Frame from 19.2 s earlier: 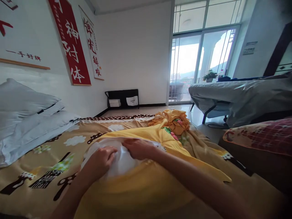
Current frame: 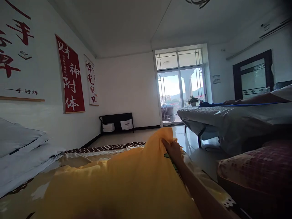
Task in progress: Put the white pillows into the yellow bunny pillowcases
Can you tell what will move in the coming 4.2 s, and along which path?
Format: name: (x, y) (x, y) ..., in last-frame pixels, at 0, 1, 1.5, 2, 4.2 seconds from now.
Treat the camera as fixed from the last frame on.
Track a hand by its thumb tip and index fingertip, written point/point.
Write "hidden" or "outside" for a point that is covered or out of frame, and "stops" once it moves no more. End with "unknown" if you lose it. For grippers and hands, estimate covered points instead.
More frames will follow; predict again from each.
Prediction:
yellow bunny pillowcase: (123, 182) (105, 185) (91, 186) (106, 184) outside
left hand: (107, 187)/(109, 176) (85, 145)/(77, 152) (71, 149)/(65, 157) (103, 136)/(103, 129) outside/(71, 213)
right hand: (162, 139)/(165, 146) (165, 125)/(167, 124) (153, 124)/(156, 129) (137, 121)/(139, 127) (166, 213)/(165, 216)

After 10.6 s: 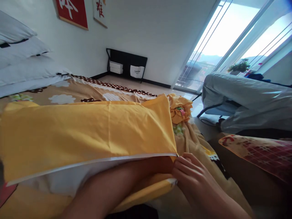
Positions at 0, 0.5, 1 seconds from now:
yellow bunny pillowcase: (96, 143) (95, 145) (100, 157)
right hand: (175, 171)/(172, 181) (176, 184)/(168, 176) (180, 157)/(176, 152)

